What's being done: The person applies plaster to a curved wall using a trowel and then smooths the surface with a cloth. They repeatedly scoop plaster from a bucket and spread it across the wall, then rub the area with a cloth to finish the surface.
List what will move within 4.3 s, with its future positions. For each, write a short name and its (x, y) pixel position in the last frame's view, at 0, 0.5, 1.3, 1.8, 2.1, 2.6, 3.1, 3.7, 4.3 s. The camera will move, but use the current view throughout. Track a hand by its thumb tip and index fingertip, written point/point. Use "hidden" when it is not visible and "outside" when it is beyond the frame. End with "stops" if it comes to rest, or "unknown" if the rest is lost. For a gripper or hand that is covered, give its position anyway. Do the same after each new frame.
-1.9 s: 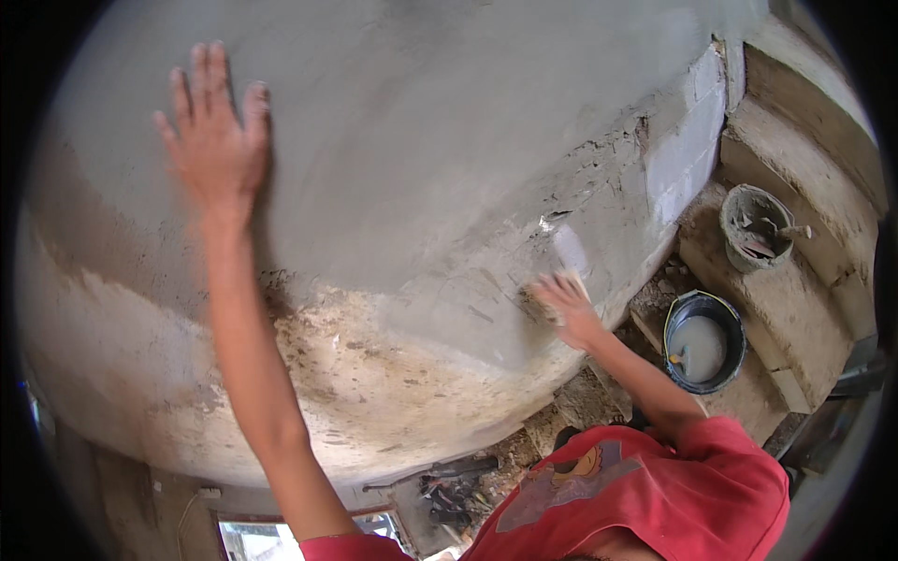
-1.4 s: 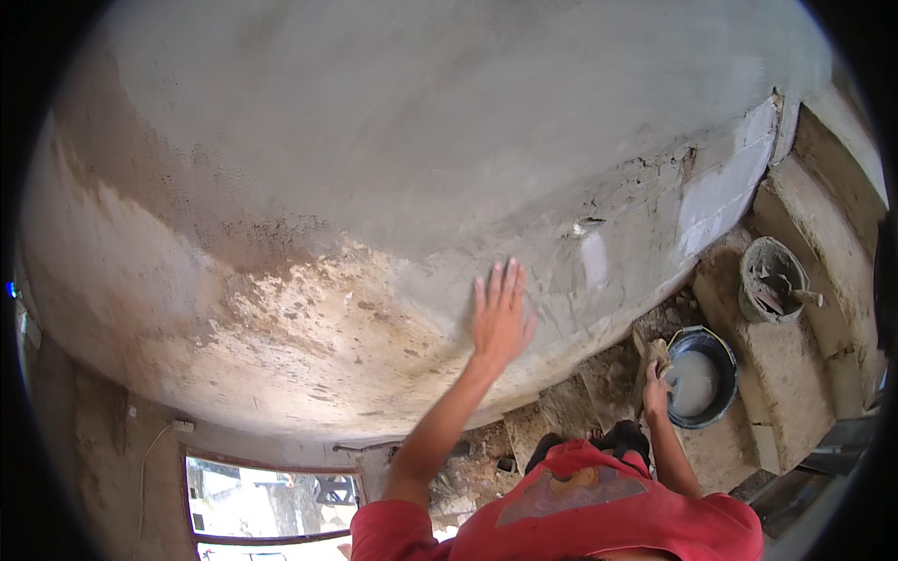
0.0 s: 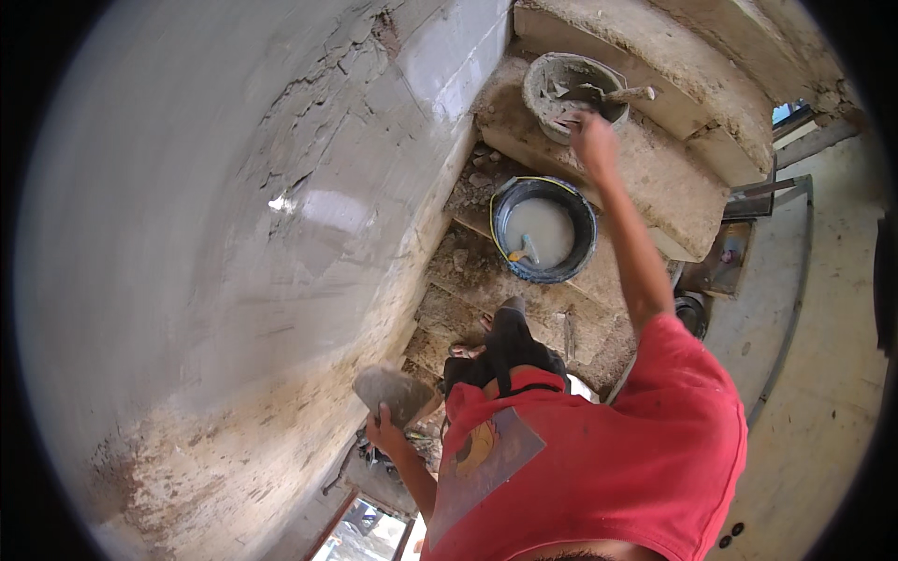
folded plaster-stained cloth pad: (394, 394) (411, 443) (399, 395) (404, 404) (408, 403) (411, 401) (404, 392) (240, 390) (213, 403)
flat reddish plaster scraper: (570, 121) (568, 116) (557, 98) (567, 106) (565, 110) (557, 105) (570, 85) (314, 217) (154, 413)
left hand: (382, 405)/(382, 402) (404, 449)/(405, 455) (389, 406)/(388, 406) (397, 414)/(396, 415) (403, 415)/(401, 415) (404, 411)/(405, 412) (398, 402)/(395, 401) (241, 402)/(226, 397) (204, 408)/(189, 405)
right hand: (566, 128)/(574, 125) (580, 110)/(589, 102) (570, 98)/(573, 85) (580, 99)/(583, 93) (583, 99)/(582, 97) (563, 95)/(567, 92) (593, 96)/(587, 95) (387, 190)/(380, 168) (198, 350)/(153, 357)

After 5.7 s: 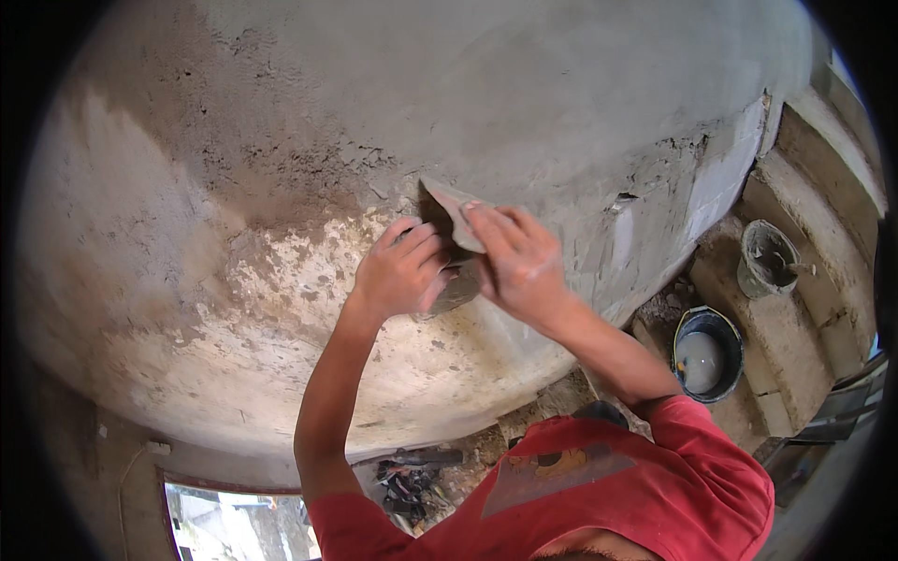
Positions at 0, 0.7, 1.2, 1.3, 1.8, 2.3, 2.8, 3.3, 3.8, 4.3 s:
folded plaster-stained cloth pad: (452, 283) (432, 108) (441, 84) (441, 86) (471, 115) (483, 232) (485, 210) (502, 180) (522, 174) (501, 174)
flat reddish plaster scraper: (455, 213) (559, 139) (561, 145) (555, 195) (565, 208) (562, 195) (572, 191) (597, 133) (622, 224) (763, 268)
left hand: (446, 271)/(440, 258) (389, 74)/(373, 67) (408, 37)/(393, 22) (408, 36)/(395, 21) (460, 66)/(450, 50) (469, 210)/(467, 190) (474, 183)/(469, 162) (492, 154)/(489, 135) (495, 136)/(495, 122) (468, 131)/(456, 125)
right hand: (492, 236)/(479, 188) (586, 182)/(582, 143) (586, 184)/(579, 138) (577, 219)/(565, 174) (587, 231)/(581, 193) (583, 212)/(568, 170) (601, 206)/(588, 168) (612, 162)/(606, 129) (648, 259)/(644, 239) (772, 252)/(773, 256)

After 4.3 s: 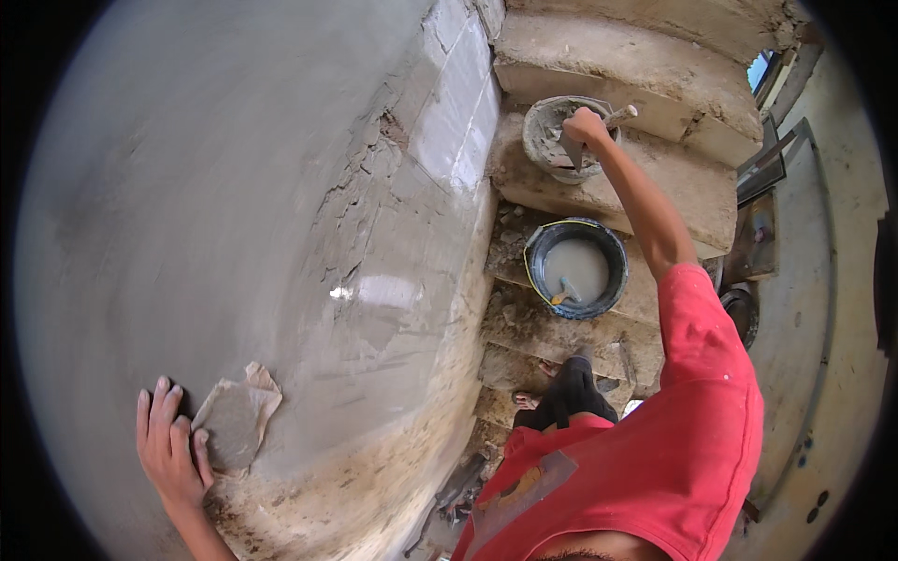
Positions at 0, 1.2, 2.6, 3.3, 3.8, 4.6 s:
folded plaster-stained cloth pad: (234, 419) (238, 415) (250, 436) stops
flat reddish plaster scraper: (572, 146) (574, 139) (267, 211) (224, 321) (206, 331) (185, 239)
left hand: (189, 431)/(182, 429) (211, 430)/(194, 430) (227, 425)/(213, 418) stops
right hand: (570, 125)/(576, 124) (588, 129)/(579, 128) (292, 233)/(253, 201) (264, 298)/(209, 296) (237, 313)/(198, 307) (223, 258)/(188, 235)

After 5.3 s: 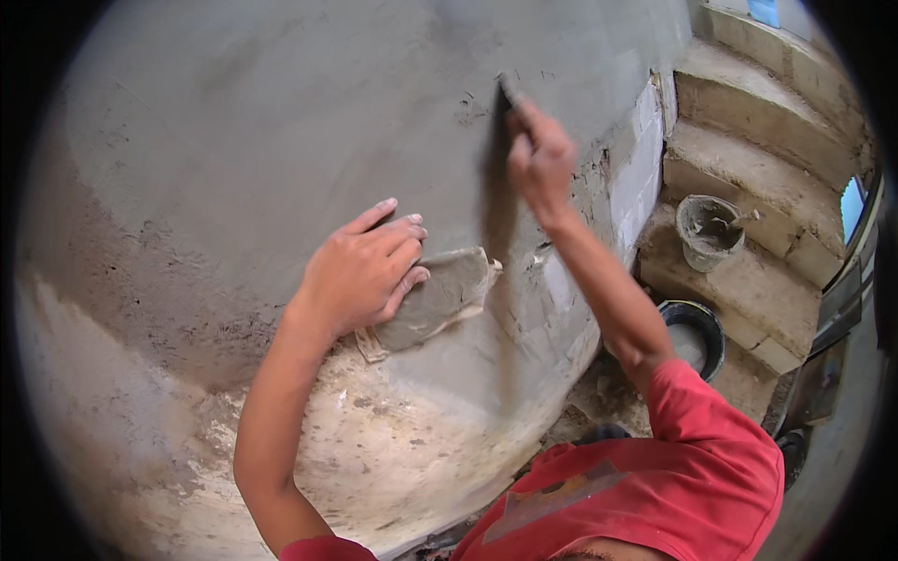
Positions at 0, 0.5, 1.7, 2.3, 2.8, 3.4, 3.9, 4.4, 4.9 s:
folded plaster-stained cloth pad: (432, 299) (431, 296) (430, 297) (432, 294) (439, 296) (480, 283) (499, 273) (590, 298) (601, 309)
flat reddish plaster scraper: (511, 101) (465, 168) (532, 111) (488, 230) (592, 224) (713, 257) (700, 228) (705, 237) (705, 237)
left hand: (418, 272)/(408, 258) (417, 266)/(407, 251) (423, 268)/(411, 251) (415, 267)/(408, 253) (413, 276)/(403, 269) (452, 266)/(437, 265) (470, 266)/(457, 263) (557, 286)/(545, 286) (563, 303)/(554, 305)
right hand: (518, 155)/(507, 119) (494, 202)/(472, 176) (540, 157)/(531, 121) (526, 234)/(508, 209) (599, 229)/(598, 225) (717, 250)/(717, 253) (695, 222)/(695, 206) (614, 303)/(582, 282) (611, 315)/(591, 294)

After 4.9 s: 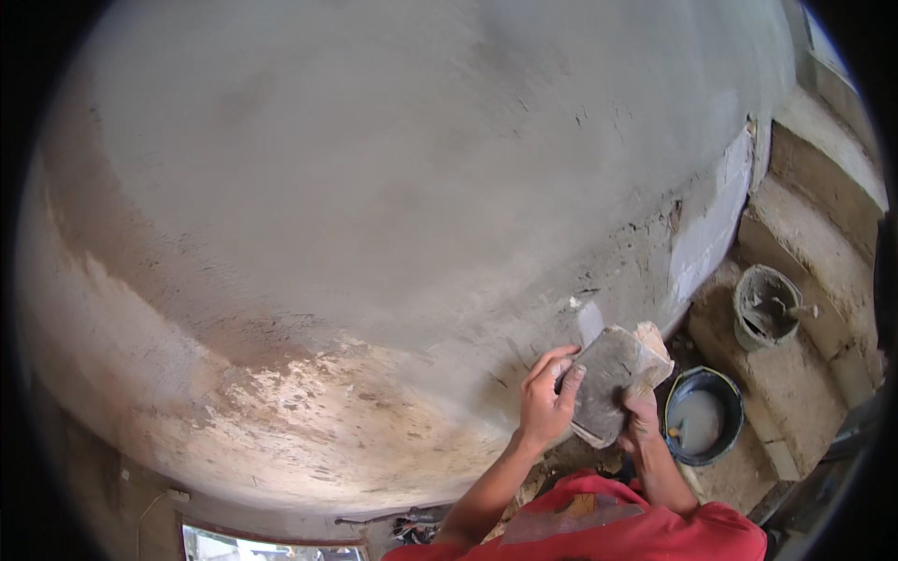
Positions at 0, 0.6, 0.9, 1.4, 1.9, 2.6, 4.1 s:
folded plaster-stained cloth pad: (615, 381) (509, 257) (519, 269) (520, 162) (509, 237) (509, 201) (531, 181)
left hand: (578, 366)/(570, 363) (373, 212)/(355, 161) (373, 222)/(346, 170) (373, 184)/(350, 120) (369, 168)/(347, 105) (368, 164)/(348, 99) (382, 172)/(355, 101)
right hand: (621, 391)/(615, 358) (503, 266)/(481, 221) (490, 256)/(484, 202) (499, 226)/(502, 162) (478, 243)/(470, 182) (490, 224)/(480, 147) (497, 211)/(508, 146)

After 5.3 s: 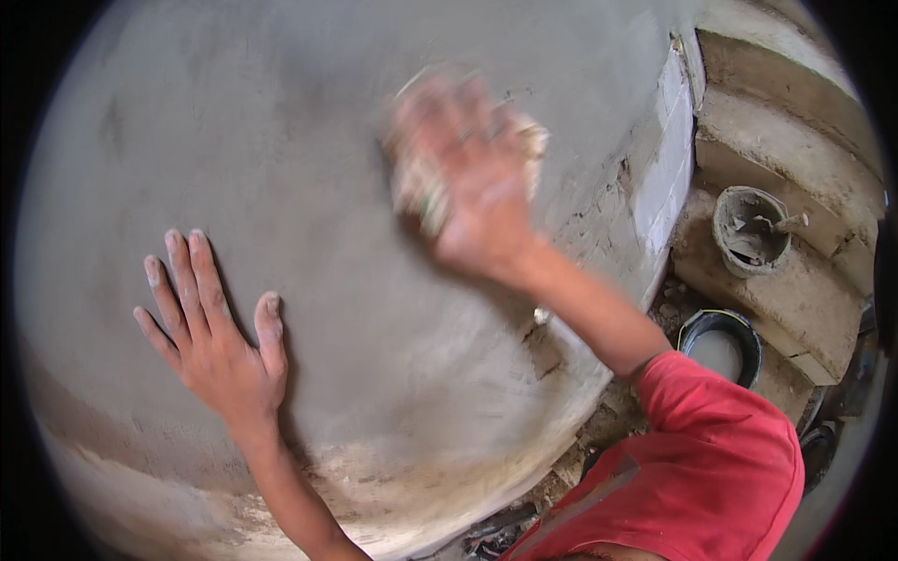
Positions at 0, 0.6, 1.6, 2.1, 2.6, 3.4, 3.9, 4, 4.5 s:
folded plaster-stained cloth pad: (460, 151) (523, 191) (435, 191) (529, 114) (567, 72) outside outside outside (467, 43)
left hand: (262, 290)/(197, 231) (266, 290)/(203, 233) (263, 292)/(202, 236) (262, 289)/(202, 233) (262, 293)/(206, 236) (265, 291)/(215, 227) (267, 233)/(213, 152) (260, 189)/(206, 106) (257, 143)/(192, 82)
right hand: (422, 238)/(416, 157) (452, 225)/(451, 151) (416, 204)/(387, 132) (484, 141)/(478, 73) (515, 99)/(540, 43) outside (430, 16)/outside (425, 43)/outside (437, 51)/outside

